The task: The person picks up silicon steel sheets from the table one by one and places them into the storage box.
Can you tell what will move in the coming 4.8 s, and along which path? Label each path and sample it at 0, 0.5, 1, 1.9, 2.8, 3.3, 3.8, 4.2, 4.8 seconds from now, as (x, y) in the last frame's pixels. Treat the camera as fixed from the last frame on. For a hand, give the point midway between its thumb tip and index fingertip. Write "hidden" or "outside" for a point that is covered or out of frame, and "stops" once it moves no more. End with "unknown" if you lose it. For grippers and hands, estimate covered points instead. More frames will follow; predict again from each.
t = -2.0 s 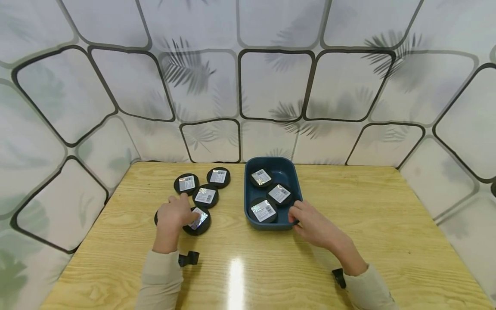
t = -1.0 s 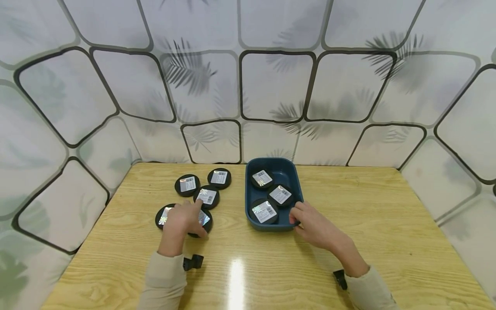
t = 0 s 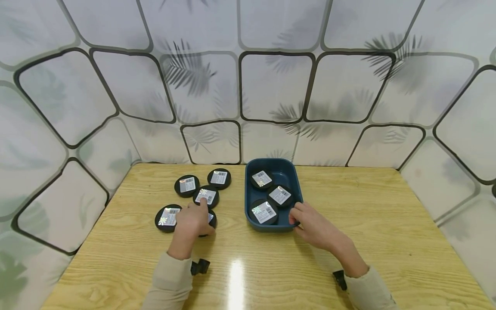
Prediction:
black round steel sheet with white label: (203, 222) (205, 221) (210, 217) (216, 206) (225, 191) (237, 178) (251, 171) (258, 168) (260, 173)
left hand: (208, 217) (210, 215) (214, 213) (221, 202) (228, 187) (239, 175) (254, 168) (260, 166) (263, 170)

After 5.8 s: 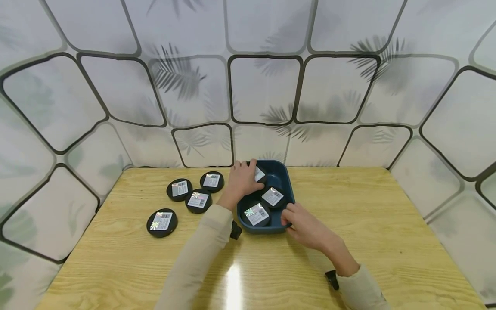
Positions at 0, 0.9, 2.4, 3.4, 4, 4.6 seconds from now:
left hand: (259, 173) (260, 175) (217, 185) (201, 190) (204, 192) (204, 194)

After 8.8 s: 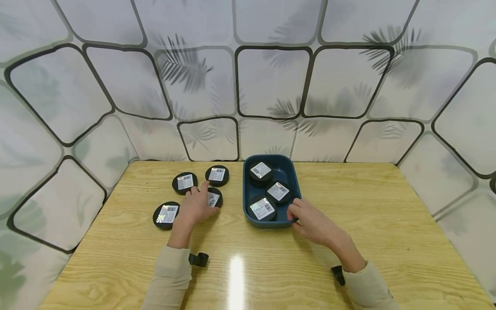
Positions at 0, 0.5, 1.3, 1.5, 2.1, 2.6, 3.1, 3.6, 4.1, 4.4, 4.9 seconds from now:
black round steel sheet with white label: (210, 199) (210, 199) (215, 191) (216, 190) (225, 185) (239, 181) (258, 178) (273, 177) (280, 184) (281, 187) (280, 188)
left hand: (213, 194) (214, 194) (217, 185) (219, 184) (227, 181) (242, 178) (261, 175) (276, 174) (284, 182) stops

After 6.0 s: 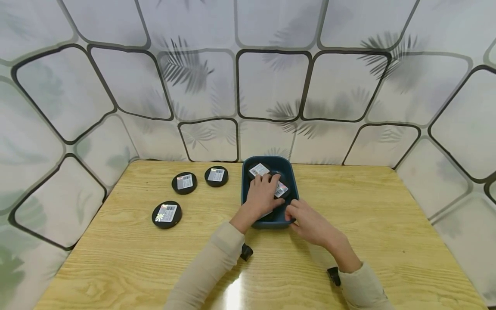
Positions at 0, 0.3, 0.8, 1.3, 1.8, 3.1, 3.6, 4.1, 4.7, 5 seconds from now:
left hand: (281, 186) (272, 182) (236, 178) (224, 179) (215, 176) (178, 187) (178, 201) unknown

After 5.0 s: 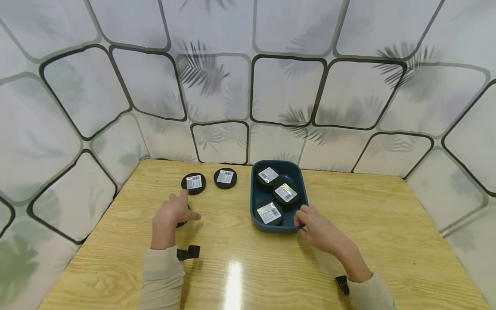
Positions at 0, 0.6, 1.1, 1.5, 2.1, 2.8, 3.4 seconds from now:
black round steel sheet with white label: (177, 214) (177, 214) (177, 214) (177, 214) (177, 214) (181, 213) (190, 204)
left hand: (193, 204) (198, 204) (197, 203) (194, 210) (184, 210) (188, 207) (197, 199)

